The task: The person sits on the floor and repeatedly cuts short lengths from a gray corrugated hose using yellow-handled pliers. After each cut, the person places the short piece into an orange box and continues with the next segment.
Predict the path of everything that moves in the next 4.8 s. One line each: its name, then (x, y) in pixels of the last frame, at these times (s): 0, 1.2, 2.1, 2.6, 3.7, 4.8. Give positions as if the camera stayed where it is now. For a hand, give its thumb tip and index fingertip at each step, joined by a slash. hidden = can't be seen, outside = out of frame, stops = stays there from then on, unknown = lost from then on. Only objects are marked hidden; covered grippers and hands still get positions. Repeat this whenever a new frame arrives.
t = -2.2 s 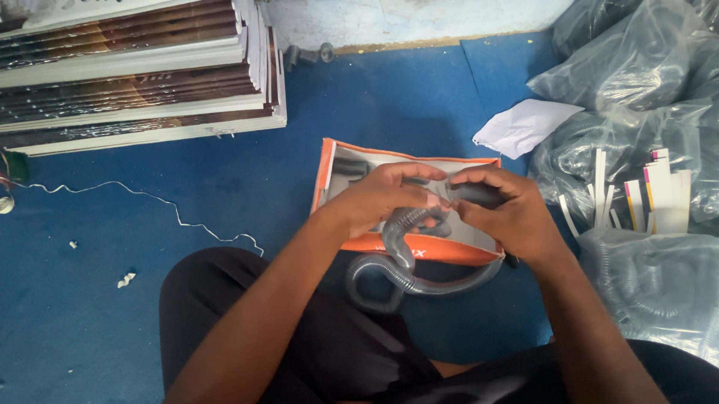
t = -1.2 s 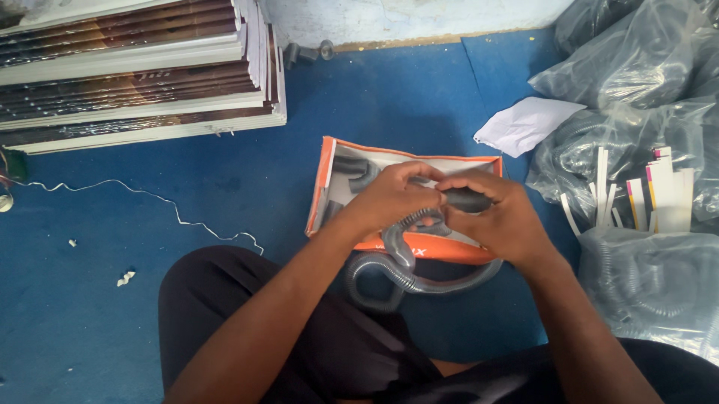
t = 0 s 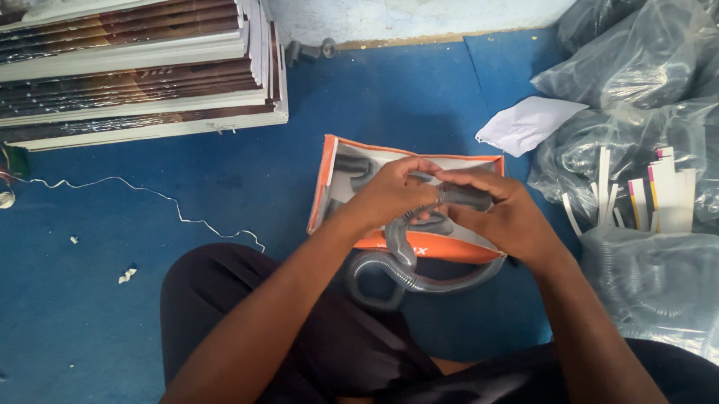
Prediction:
yellow-handled pliers: (513, 253) (513, 253) (513, 253) (513, 253) (513, 253) (515, 218)
left hand: (437, 194)/(441, 177) (437, 198)/(443, 172) (442, 197)/(451, 183) (436, 193)/(444, 178) (441, 175)/(445, 179) (415, 158)/(421, 162)
right hand: (444, 213)/(438, 179) (450, 211)/(447, 184) (460, 204)/(453, 180) (442, 213)/(438, 183) (463, 191)/(474, 165) (509, 235)/(524, 237)

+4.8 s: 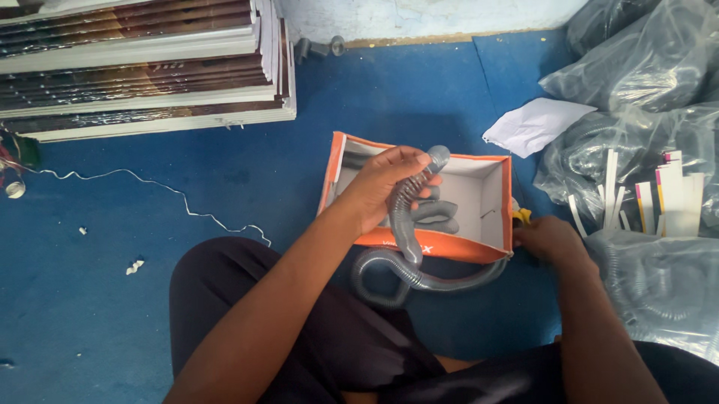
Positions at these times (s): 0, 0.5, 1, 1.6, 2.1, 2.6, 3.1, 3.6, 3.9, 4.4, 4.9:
yellow-handled pliers: (521, 219) (545, 189) (473, 218) (467, 216) (452, 212) (450, 214) (464, 214) (536, 188) (536, 195) (528, 204) (521, 184)
short gray hose piece: (438, 157) (437, 152) (437, 145) (437, 148) (435, 166) (428, 172) (423, 169) stops
left hand: (423, 157)/(428, 160) (420, 156)/(424, 161) (420, 158)/(424, 160) (422, 161)/(422, 164) (417, 165)/(418, 171) (413, 171)/(415, 177) (417, 181)/(410, 160) (406, 172)/(399, 182) (404, 165)/(399, 174) (410, 143)/(429, 172) (413, 137)/(441, 166)
right hand: (514, 236)/(529, 238) (557, 185)/(546, 168) (487, 195)/(462, 231) (485, 194)/(459, 236) (468, 199)/(463, 235) (455, 203)/(469, 230) (472, 205)/(455, 229) (546, 176)/(525, 189) (538, 193)/(530, 207) (516, 213)/(531, 220) (508, 181)/(516, 165)

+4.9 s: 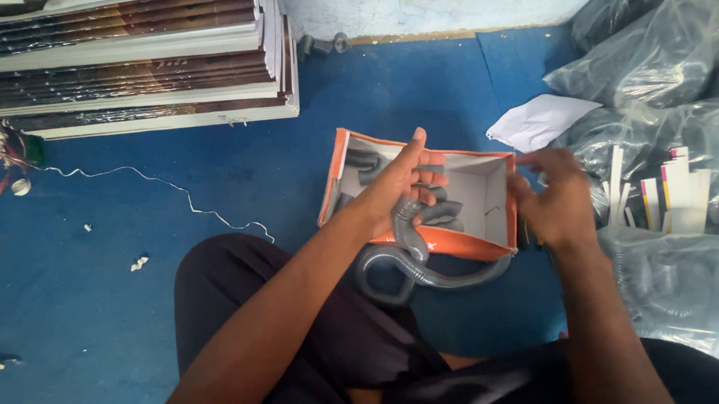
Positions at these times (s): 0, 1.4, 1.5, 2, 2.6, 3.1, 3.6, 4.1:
left hand: (415, 135)/(444, 164) (446, 190)/(443, 177) (449, 192)/(444, 178) (453, 192)/(445, 184) (452, 191)/(449, 188) (443, 188)/(438, 185) (447, 195)/(446, 195) (456, 196)/(455, 201)
right hand: (511, 179)/(518, 163) (473, 197)/(465, 190) (470, 194)/(462, 188) (464, 198)/(463, 193) (478, 187)/(473, 187) (454, 200)/(457, 193) (451, 211)/(452, 182) (471, 202)/(473, 183)

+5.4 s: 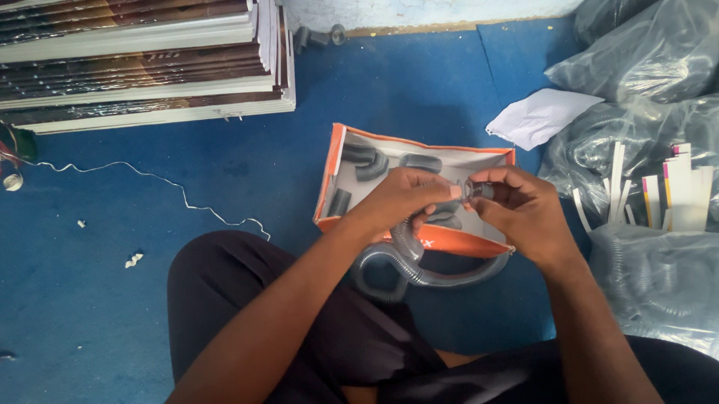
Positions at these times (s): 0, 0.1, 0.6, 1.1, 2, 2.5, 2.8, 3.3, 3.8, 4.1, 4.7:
right hand: (476, 203)/(473, 183) (473, 203)/(472, 183) (456, 217)/(455, 175) (469, 207)/(466, 182) (455, 216)/(452, 183) (472, 202)/(470, 176) (466, 206)/(463, 178) (454, 214)/(449, 184) (468, 209)/(467, 179) (467, 208)/(466, 180) (458, 213)/(453, 185)

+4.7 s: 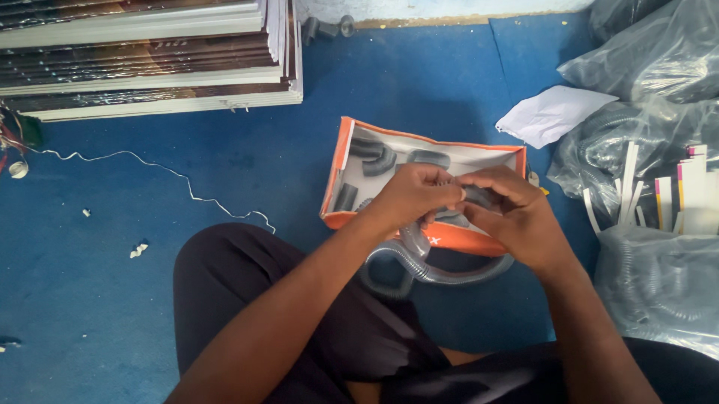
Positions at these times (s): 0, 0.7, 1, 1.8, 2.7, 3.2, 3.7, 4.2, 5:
left hand: (461, 193)/(459, 194) (455, 188)/(465, 184) (455, 185)/(457, 192) (463, 190)/(467, 186) (458, 195)/(463, 188) (455, 192)/(468, 173) (458, 195)/(462, 177) (460, 199)/(468, 177) (456, 192)/(460, 175)
right hand: (466, 210)/(462, 181) (481, 201)/(479, 176) (468, 205)/(465, 177) (473, 206)/(474, 179) (462, 215)/(460, 184) (480, 200)/(479, 180) (461, 216)/(457, 181) (479, 201)/(481, 181) (460, 213)/(459, 187)

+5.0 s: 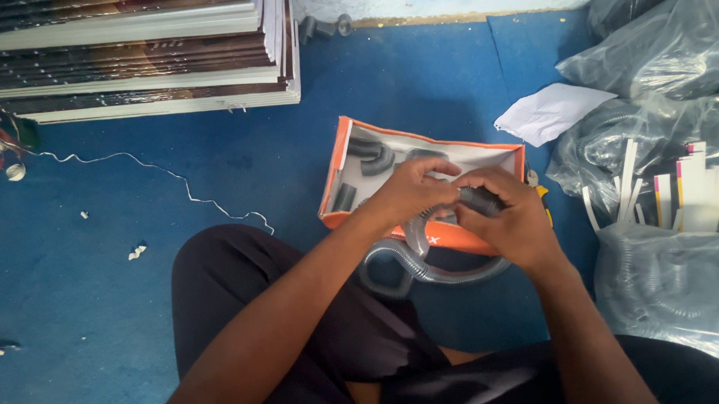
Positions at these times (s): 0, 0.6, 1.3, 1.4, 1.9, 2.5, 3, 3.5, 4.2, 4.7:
left hand: (455, 192)/(458, 174) (457, 196)/(463, 194) (458, 191)/(458, 197) (465, 190)/(463, 199) (448, 188)/(464, 181) (459, 195)/(462, 183) (444, 194)/(463, 177) (453, 191)/(459, 186) (467, 183)/(471, 177) (456, 173)/(460, 173)
right hand: (458, 213)/(458, 186) (479, 201)/(479, 183) (461, 207)/(460, 182) (466, 205)/(466, 184) (468, 202)/(470, 179) (460, 212)/(458, 184) (473, 205)/(473, 182) (459, 215)/(456, 186) (475, 190)/(486, 156) (484, 179)/(489, 156)

